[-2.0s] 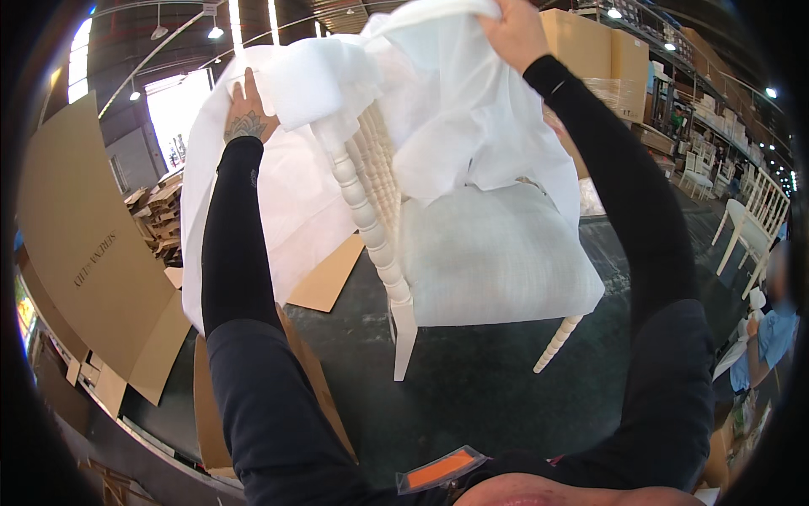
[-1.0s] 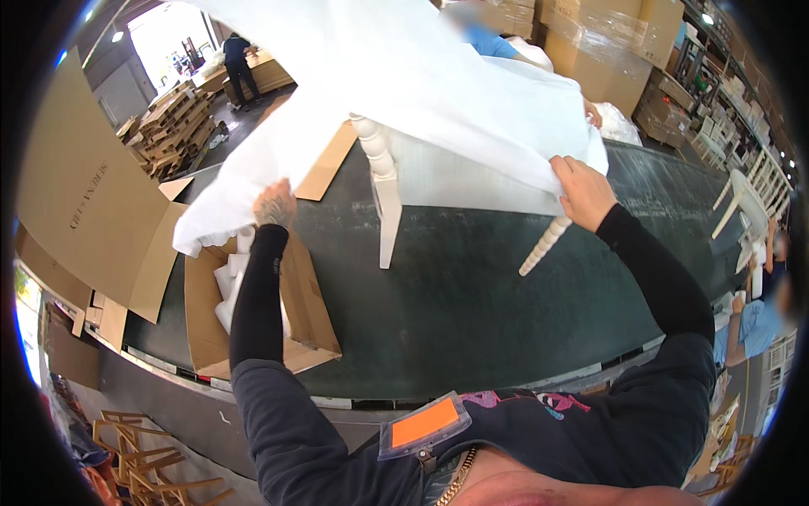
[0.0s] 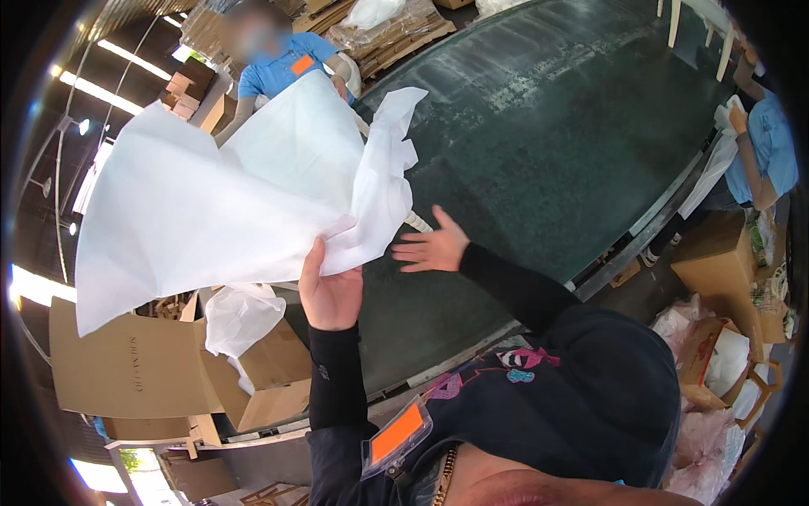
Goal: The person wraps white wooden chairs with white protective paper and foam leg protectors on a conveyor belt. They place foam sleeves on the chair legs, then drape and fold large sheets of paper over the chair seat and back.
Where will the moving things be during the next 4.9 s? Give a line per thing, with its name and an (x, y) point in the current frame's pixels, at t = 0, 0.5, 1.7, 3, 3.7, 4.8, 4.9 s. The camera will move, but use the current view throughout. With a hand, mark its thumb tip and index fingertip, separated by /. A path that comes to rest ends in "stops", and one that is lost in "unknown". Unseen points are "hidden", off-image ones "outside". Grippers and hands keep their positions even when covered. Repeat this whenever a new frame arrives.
large white protective sheet: (247, 202) (270, 162) (200, 189) (207, 196) (231, 139) (218, 166) (212, 164)
white foam leg sleeve: hidden hidden hidden (345, 333) (378, 356) (322, 255) (320, 266)
left hand: (312, 241)/(329, 219) (273, 230)/(284, 214) (317, 305)/(313, 303) (231, 292)/(215, 294) (196, 250)/(186, 244) (262, 152)/(272, 146) (246, 147)/(258, 141)
right hand: (438, 202)/(405, 228) (477, 83)/(460, 83) (408, 323)/(410, 325) (342, 348)/(346, 319) (371, 372)/(385, 347) (317, 269)/(326, 248) (317, 276)/(325, 254)

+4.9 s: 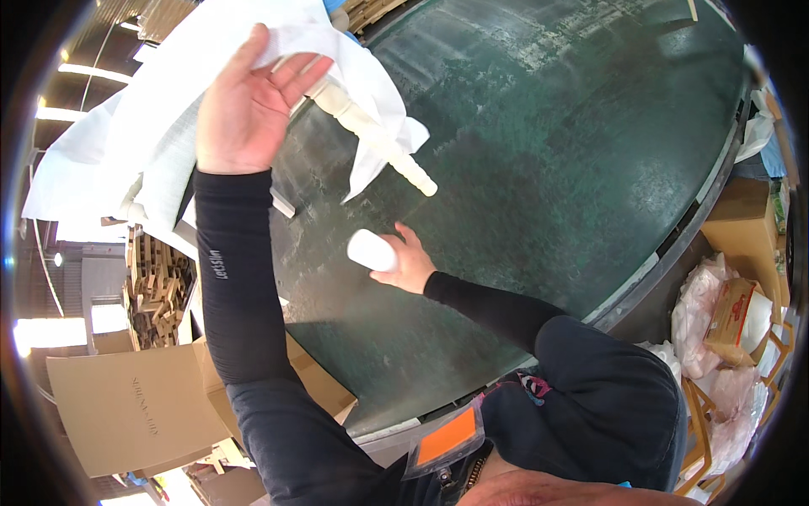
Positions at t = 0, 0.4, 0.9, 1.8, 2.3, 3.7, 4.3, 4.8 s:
large white protective sheet: (183, 82) (190, 56) (188, 76) (321, 69) (270, 101) (252, 83) (211, 146) (162, 246)
white wooden chair: (202, 126) (202, 126) (202, 126) (202, 126) (202, 126) (248, 135) (253, 156) (186, 209)
white foam leg sleeve: (372, 250) (454, 217) (411, 142) (406, 229) (443, 235) (378, 201) (417, 194) (401, 229)
left hand: (262, 36)/(286, 29) (259, 5)/outside (313, 6)/(336, 17) (317, 112)/(295, 142) (355, 182)/(351, 153) (304, 123)/(309, 117) (346, 134)/(342, 122) (193, 276)/(169, 283)
right hand: (369, 266)/(377, 232) (437, 238)/(424, 213) (457, 156)/(439, 129) (401, 236)/(400, 213) (449, 262)/(449, 219) (386, 217)/(390, 186) (490, 196)/(478, 202) (422, 268)/(417, 267)

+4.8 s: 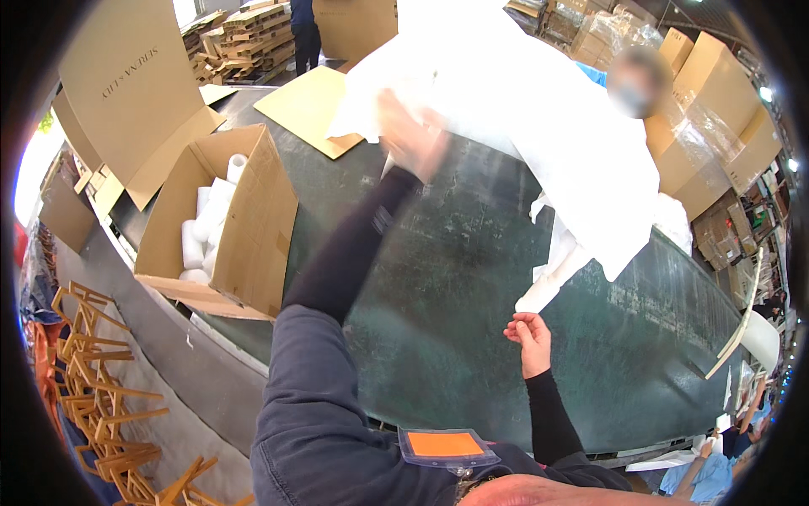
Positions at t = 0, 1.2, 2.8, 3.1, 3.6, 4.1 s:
large white protective sheet: (506, 89) (494, 47) (446, 78) (360, 122) (389, 96) (387, 89)
white wooden chair: (506, 126) (506, 126) (506, 126) (506, 126) (506, 126) (433, 139)
white foam leg sleeve: (537, 296) (542, 273) stops
white foam leg sleeve: hidden hidden (177, 186) (359, 313) (340, 307) (365, 227)
left hand: (461, 123)/(446, 89) (349, 142)/(337, 132) (233, 350)/(255, 335) (337, 156)/(323, 161) (392, 133)/(376, 133) (406, 157)/(384, 139)
right hand: (518, 328)/(514, 323) (431, 319)/(432, 309) (216, 210)/(215, 181) (363, 323)/(360, 297) (339, 322)/(356, 300) (360, 224)/(368, 203)

